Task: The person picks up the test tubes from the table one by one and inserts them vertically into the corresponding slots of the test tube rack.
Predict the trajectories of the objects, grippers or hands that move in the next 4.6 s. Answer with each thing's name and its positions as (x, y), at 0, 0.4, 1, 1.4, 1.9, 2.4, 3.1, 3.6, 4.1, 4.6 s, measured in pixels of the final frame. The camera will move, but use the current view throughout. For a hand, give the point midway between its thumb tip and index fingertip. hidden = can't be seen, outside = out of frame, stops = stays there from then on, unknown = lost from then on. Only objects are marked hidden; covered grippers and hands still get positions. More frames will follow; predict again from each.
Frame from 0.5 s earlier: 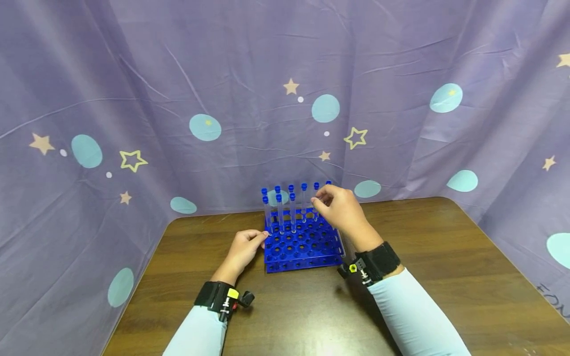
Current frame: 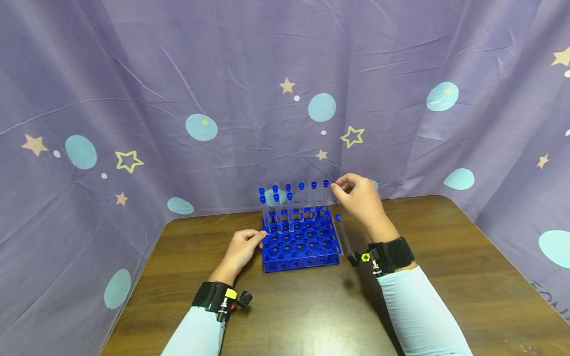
clear test tube with blue cap: (345, 235) (345, 235) (345, 235) (345, 235) (346, 237) (345, 236) (346, 236) (347, 236) (348, 228) (345, 217)
right hand: (327, 188) (338, 185) (338, 206) (334, 216) (334, 221) (334, 223) (333, 225) (334, 224) (336, 212) (336, 199)

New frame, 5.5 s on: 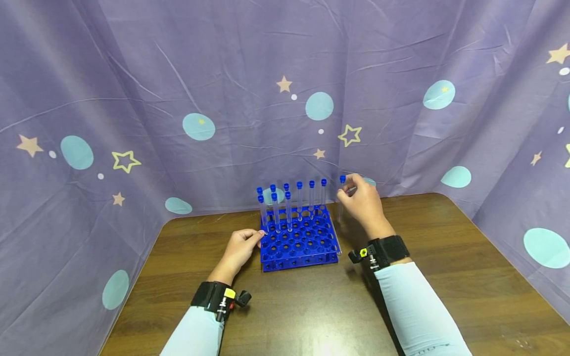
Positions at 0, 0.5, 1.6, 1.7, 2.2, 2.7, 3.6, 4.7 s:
clear test tube with blue cap: (340, 200) (340, 193) (304, 205) (303, 207) (301, 212) stops
right hand: (337, 185) (336, 179) (300, 192) (298, 194) (294, 199) (294, 203) (318, 186) (336, 198)

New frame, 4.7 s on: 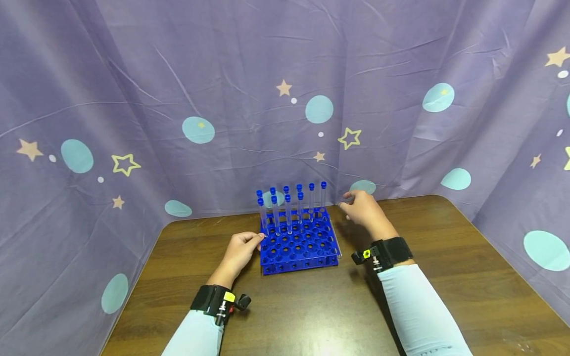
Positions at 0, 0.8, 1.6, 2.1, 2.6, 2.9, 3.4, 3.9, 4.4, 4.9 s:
clear test tube with blue cap: (336, 237) (336, 237) (339, 236) (340, 236) (342, 232) (343, 227) (343, 217) (342, 208) (341, 201) (341, 199)
right hand: (335, 201) (324, 220) (329, 228) (330, 228) (331, 223) (332, 216) (333, 204) (335, 197) (336, 193) (337, 190)

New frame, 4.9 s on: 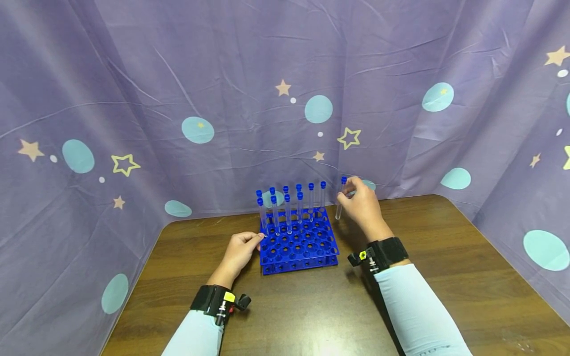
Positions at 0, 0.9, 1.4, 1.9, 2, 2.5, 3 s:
clear test tube with blue cap: (340, 199) (333, 190) (318, 199) (313, 207) (313, 208) stops
right hand: (336, 190) (329, 183) (314, 190) (307, 198) (307, 198) (306, 202) (305, 204)

